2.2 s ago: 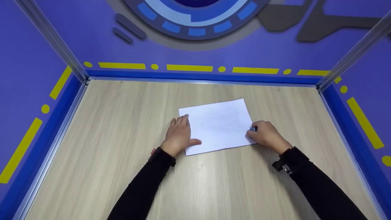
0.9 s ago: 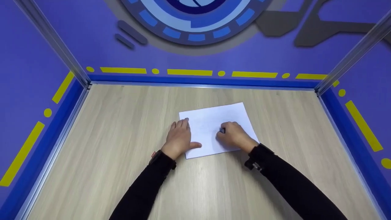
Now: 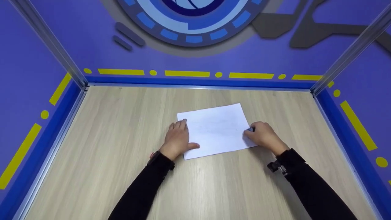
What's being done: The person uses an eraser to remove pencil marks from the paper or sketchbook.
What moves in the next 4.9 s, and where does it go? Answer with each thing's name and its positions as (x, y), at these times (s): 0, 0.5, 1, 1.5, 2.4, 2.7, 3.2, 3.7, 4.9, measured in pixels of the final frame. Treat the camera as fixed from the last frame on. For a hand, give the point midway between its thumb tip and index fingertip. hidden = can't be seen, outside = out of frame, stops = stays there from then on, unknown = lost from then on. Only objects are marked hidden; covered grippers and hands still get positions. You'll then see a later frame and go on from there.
small blue eraser: (250, 130) (232, 128) (207, 129) (233, 127) (234, 126) (226, 121) (200, 126) (215, 124) (229, 124)
right hand: (250, 136) (234, 134) (210, 136) (235, 135) (236, 133) (228, 127) (202, 132) (216, 132) (230, 129)

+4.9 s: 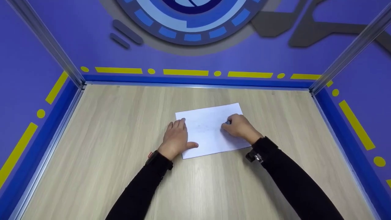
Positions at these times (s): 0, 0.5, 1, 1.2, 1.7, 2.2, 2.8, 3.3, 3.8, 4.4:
small blue eraser: (228, 123) (197, 125) (228, 123) (239, 123) (246, 123) (237, 118) (204, 118) (204, 117) (238, 116) (255, 113)
right hand: (229, 129) (200, 131) (228, 130) (238, 130) (247, 128) (237, 125) (207, 125) (206, 125) (237, 121) (253, 120)

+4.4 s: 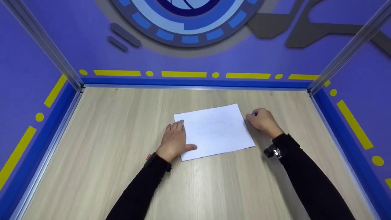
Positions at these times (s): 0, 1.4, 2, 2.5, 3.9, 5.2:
small blue eraser: (254, 114) (217, 128) (246, 127) (242, 125) (225, 119) (233, 120)
right hand: (252, 121) (219, 136) (247, 134) (243, 131) (226, 126) (233, 127)

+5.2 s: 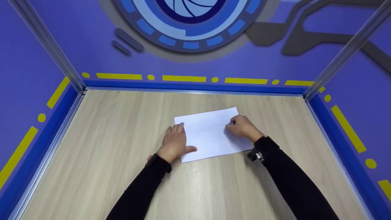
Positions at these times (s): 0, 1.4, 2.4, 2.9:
small blue eraser: (232, 123) (233, 121) (253, 122) hidden
right hand: (232, 130) (234, 127) (253, 128) unknown

